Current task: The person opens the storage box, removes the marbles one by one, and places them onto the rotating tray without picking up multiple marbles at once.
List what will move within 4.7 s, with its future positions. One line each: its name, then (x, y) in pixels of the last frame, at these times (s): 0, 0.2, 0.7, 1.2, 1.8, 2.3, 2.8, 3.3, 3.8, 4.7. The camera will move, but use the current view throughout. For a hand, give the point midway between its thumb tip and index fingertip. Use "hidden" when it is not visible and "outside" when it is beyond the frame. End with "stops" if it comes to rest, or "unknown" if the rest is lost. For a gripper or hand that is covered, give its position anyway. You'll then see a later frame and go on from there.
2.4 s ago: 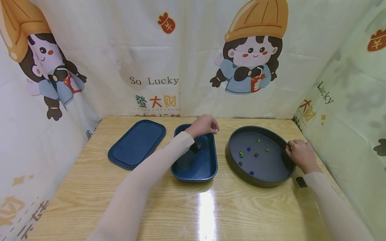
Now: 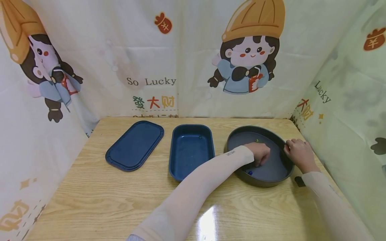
left hand: (259, 166) (259, 166) (262, 161) (254, 144) (223, 130) (206, 131) (202, 136) stops

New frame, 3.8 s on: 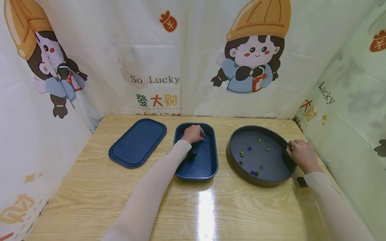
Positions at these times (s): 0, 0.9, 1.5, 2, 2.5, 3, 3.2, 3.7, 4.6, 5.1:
clear greenish glass marble: (204, 139) (204, 137) (223, 128) (250, 131) (263, 142) (262, 151) (260, 155) (258, 157) stops
left hand: (205, 139) (206, 136) (226, 127) (252, 133) (265, 144) (264, 154) (261, 157) (257, 159) (261, 151) (250, 142)

